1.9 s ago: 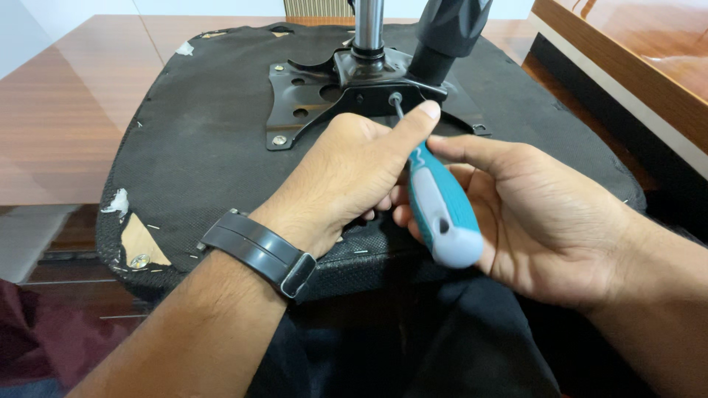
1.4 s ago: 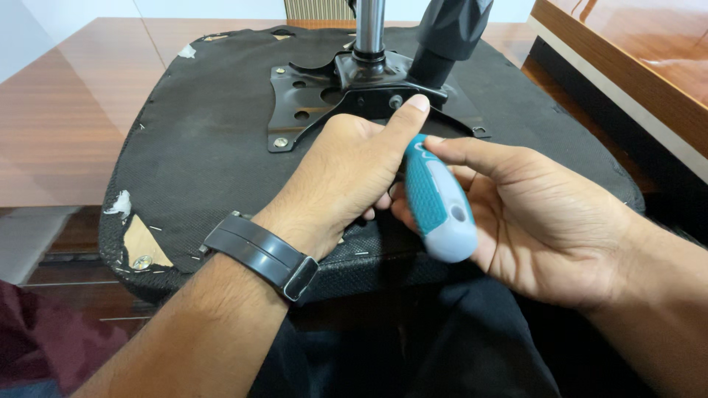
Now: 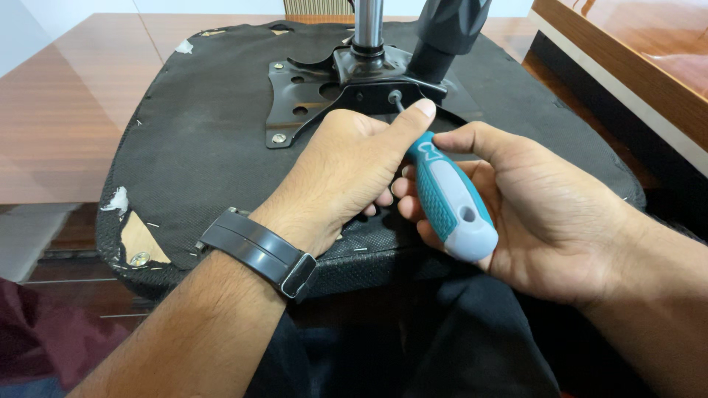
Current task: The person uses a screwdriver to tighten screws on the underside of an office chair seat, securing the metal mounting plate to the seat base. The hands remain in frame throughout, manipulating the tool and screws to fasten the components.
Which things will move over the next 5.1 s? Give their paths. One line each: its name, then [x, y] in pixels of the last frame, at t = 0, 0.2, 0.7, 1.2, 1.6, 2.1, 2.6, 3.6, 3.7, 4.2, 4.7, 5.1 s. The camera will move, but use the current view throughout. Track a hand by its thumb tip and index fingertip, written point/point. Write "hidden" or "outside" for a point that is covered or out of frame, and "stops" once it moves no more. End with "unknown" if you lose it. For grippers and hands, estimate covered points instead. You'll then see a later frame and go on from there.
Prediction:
teal and grey screwdriver: [441, 186] [436, 180] [438, 187] [437, 186] [428, 188] [434, 184] [432, 186] [424, 185] [427, 189] [421, 186] [418, 180] [424, 188]
left hand: [421, 109]/[415, 176] [420, 106]/[412, 169] [425, 110]/[408, 181] [417, 102]/[408, 182] [421, 103]/[407, 179] [420, 101]/[402, 178] [419, 106]/[407, 178] [415, 104]/[404, 178] [422, 107]/[415, 183] [411, 99]/[401, 181] [415, 96]/[397, 178] [421, 100]/[406, 188]
right hand: [441, 134]/[402, 180] [436, 120]/[409, 175] [438, 133]/[398, 179] [429, 134]/[401, 177] [429, 139]/[409, 185] [428, 127]/[404, 180] [425, 126]/[397, 182] [424, 136]/[399, 177] [430, 142]/[401, 177] [427, 140]/[403, 177] [425, 134]/[410, 178] [435, 146]/[402, 182]

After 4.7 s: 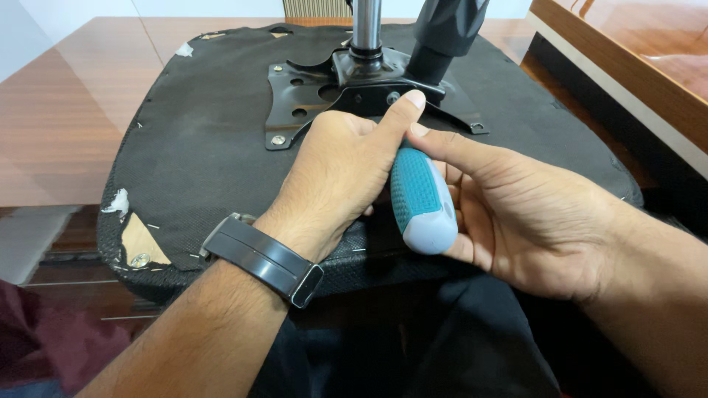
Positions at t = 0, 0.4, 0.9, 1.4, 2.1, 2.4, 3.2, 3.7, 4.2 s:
teal and grey screwdriver: [416, 181] [422, 189] [421, 191] [425, 188] [426, 187] [430, 186] [437, 183] [438, 183] [426, 183]
left hand: [413, 98]/[395, 179] [419, 102]/[404, 189] [414, 99]/[406, 182] [412, 96]/[404, 176] [408, 98]/[400, 185] [419, 106]/[408, 182] [413, 107]/[407, 174] [419, 107]/[411, 177] [420, 102]/[405, 185]
right hand: [422, 135]/[409, 179] [433, 147]/[400, 183] [417, 145]/[394, 184] [418, 137]/[394, 182] [424, 138]/[398, 182] [426, 123]/[397, 185] [429, 125]/[403, 178] [439, 135]/[406, 185] [435, 138]/[398, 179]

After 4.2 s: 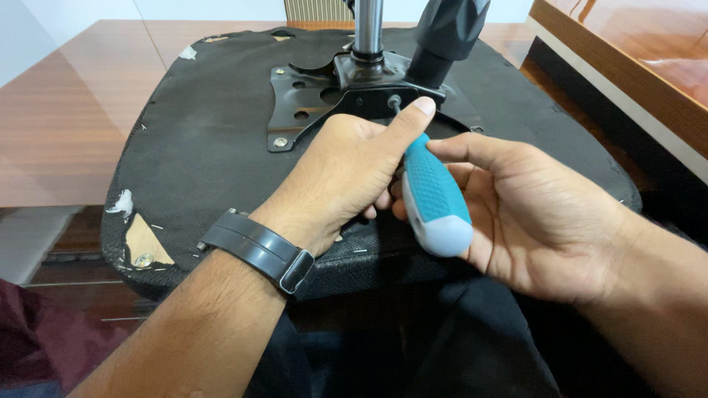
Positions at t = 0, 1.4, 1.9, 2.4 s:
right hand: [437, 140]/[400, 181] [423, 136]/[399, 185] [428, 133]/[395, 181] [418, 132]/[398, 185]

